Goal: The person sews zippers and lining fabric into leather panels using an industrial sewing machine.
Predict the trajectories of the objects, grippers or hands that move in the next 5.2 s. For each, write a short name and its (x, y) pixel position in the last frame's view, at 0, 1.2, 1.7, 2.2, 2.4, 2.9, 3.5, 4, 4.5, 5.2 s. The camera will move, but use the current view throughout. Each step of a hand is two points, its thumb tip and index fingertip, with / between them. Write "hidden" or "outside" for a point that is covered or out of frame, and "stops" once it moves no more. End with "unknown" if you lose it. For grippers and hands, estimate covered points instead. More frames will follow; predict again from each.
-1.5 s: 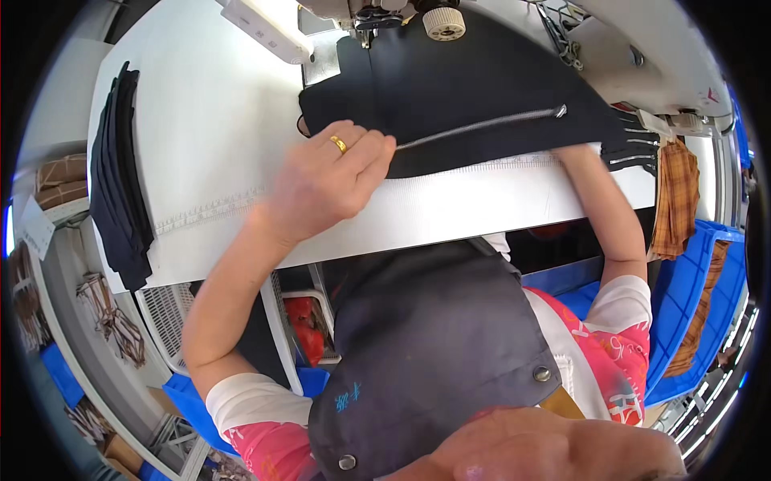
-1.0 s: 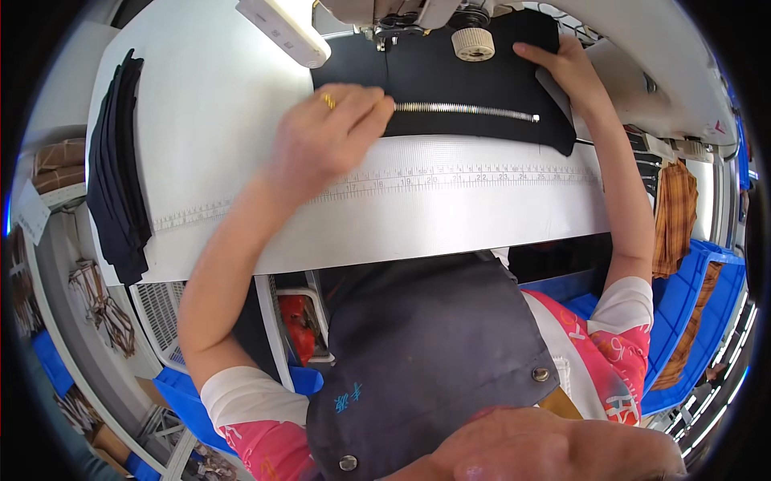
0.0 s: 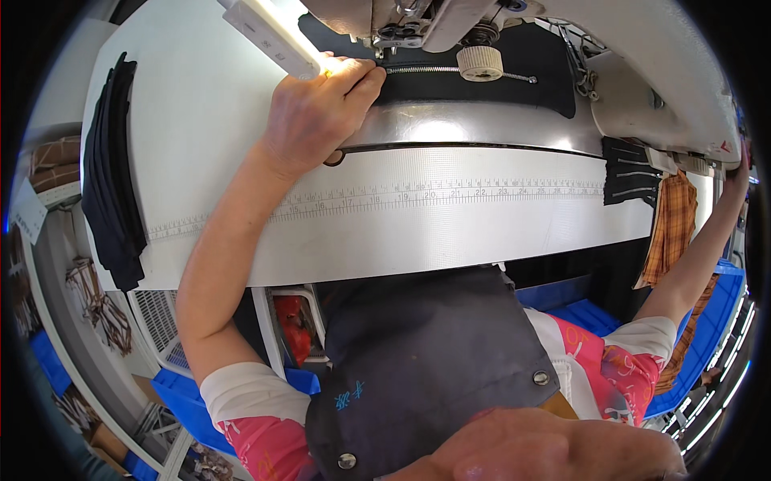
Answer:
black panel with zipper: (446, 66) (415, 81) (436, 72) (427, 71) (435, 72) (431, 67) (428, 69) (428, 67) (429, 65) (434, 59)
left hand: (361, 90)/(374, 72) (335, 106)/(340, 89) (337, 88)/(359, 75) (343, 98)/(351, 80) (352, 93)/(361, 74) (326, 110)/(352, 81) (334, 103)/(359, 79) (344, 97)/(364, 80) (337, 87)/(356, 71) (342, 86)/(361, 67)

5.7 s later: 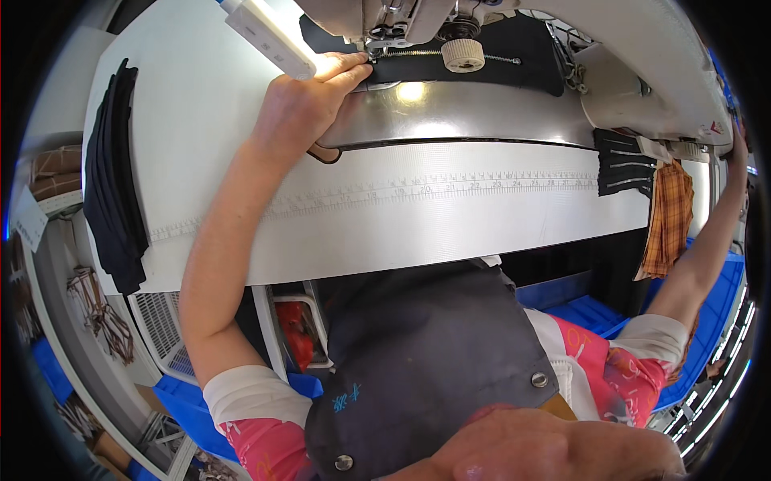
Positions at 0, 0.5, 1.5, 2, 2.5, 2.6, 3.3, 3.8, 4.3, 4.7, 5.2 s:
black panel with zipper: (434, 58) (448, 59) (450, 152) (448, 153) (450, 155) (452, 155) (452, 160) (449, 154) (447, 161) (448, 155) (459, 149)
left hand: (344, 83)/(363, 68) (358, 75)/(380, 59) (410, 193)/(433, 176) (396, 113)/(395, 80) (396, 115)/(395, 81) (397, 112)/(396, 80) (387, 111)/(393, 85) (386, 106)/(392, 79) (365, 143)/(368, 113) (394, 236)/(416, 207) (417, 201)/(403, 191)

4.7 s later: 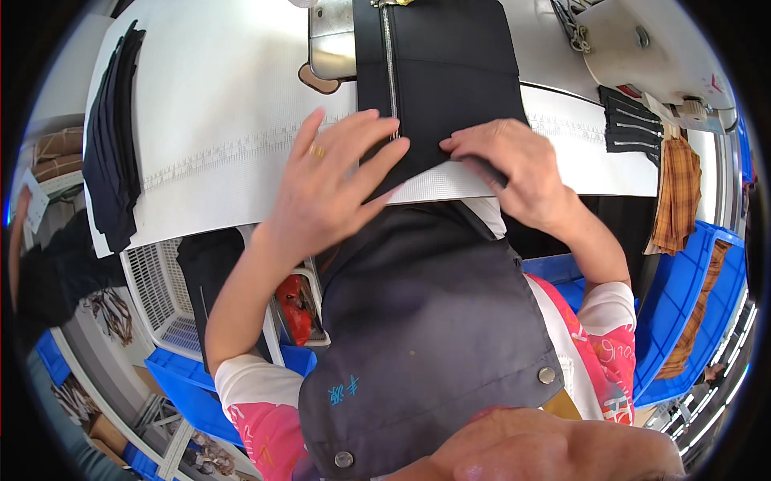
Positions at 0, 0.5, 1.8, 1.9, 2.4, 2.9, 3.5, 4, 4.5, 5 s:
black panel with zipper: (436, 90) (447, 86) (438, 90) (441, 88) (441, 89) (437, 73) (433, 61) (431, 41) (430, 28) (430, 22)
left hand: (384, 181)/(405, 143) (406, 136)/(390, 129) (390, 189)/(387, 159) (379, 130)/(377, 105) (374, 70)/(374, 52) (369, 62)/(378, 40) (374, 65)/(375, 35) (375, 59)/(383, 30) (380, 85)/(379, 53) (378, 56)/(382, 27)
right hand: (472, 173)/(460, 149) (467, 209)/(463, 154) (428, 160)/(399, 124) (428, 160)/(401, 125) (428, 162)/(401, 127) (426, 145)/(399, 108) (423, 131)/(395, 93) (419, 99)/(392, 64) (415, 74)/(388, 40) (418, 65)/(399, 37)

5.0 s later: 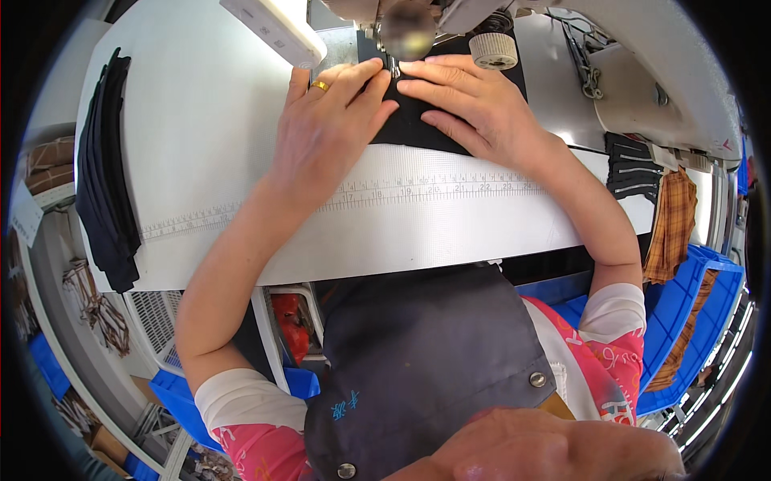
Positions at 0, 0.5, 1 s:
left hand: (383, 106)/(388, 74) (384, 108)/(386, 80) (376, 86)/(386, 63)
right hand: (426, 118)/(407, 88) (421, 109)/(407, 73) (411, 89)/(401, 64)

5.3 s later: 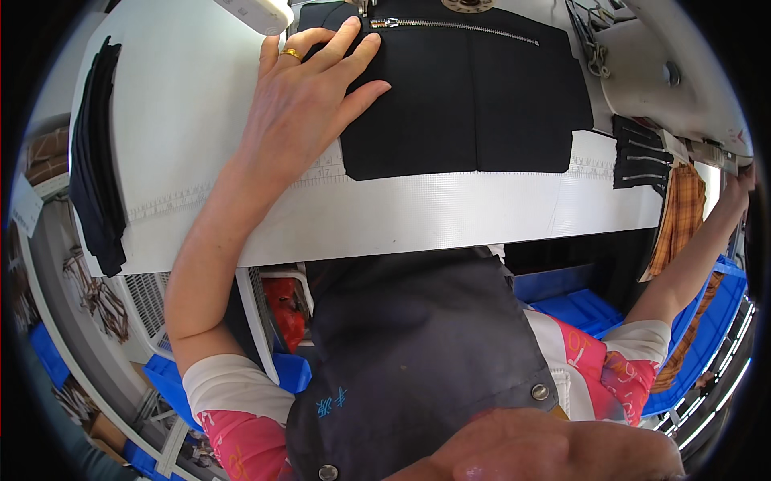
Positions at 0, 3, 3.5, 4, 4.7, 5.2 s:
black panel with zipper: (458, 90) (454, 88) (462, 82) (455, 82) (426, 193) (406, 240)
metal thread snips: (581, 32) (581, 32) (581, 32) (581, 32) (575, 32) (436, 122)
left hand: (372, 87)/(372, 41) (379, 74)/(380, 39) (380, 66)/(382, 33) (369, 80)/(368, 38) (336, 214)/(368, 196) (341, 277)/(367, 257)

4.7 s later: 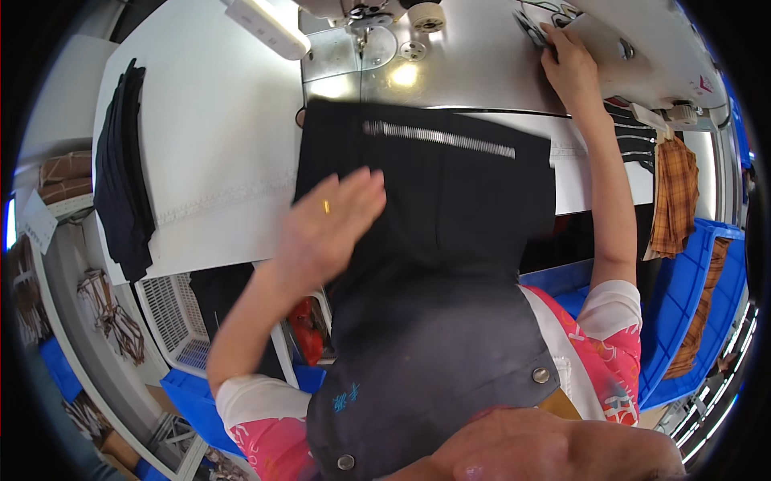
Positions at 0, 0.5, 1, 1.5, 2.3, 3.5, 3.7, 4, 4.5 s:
black panel with zipper: (428, 186) (415, 233) (427, 231) (425, 236) (226, 317) stops
metal thread snips: (535, 31) (428, 124) (509, 71) (540, 83) stops
black panel with slot: (128, 171) (128, 171) (128, 171) (128, 171) (128, 171) (225, 150) (225, 159) stops
orange plaid lining piece: hidden (671, 198) (671, 198) (671, 198) (671, 198) (707, 173) (574, 141) (405, 164) (405, 158)
left hand: (352, 213)/(379, 194) (360, 275)/(382, 252) (346, 280)/(357, 231) (361, 214)/(349, 184) (160, 283)/(156, 290) (292, 143)/(279, 118) (393, 187)/(403, 156) (337, 214)/(342, 197) (346, 175)/(343, 166)
right hand: (549, 45)/(542, 23) (435, 132)/(435, 110) (514, 84)/(514, 55) (501, 195)/(498, 140) (469, 105)/(460, 89) (696, 184)/(696, 179) (560, 173)/(568, 162) (436, 205)/(422, 187) (491, 160)/(488, 149)

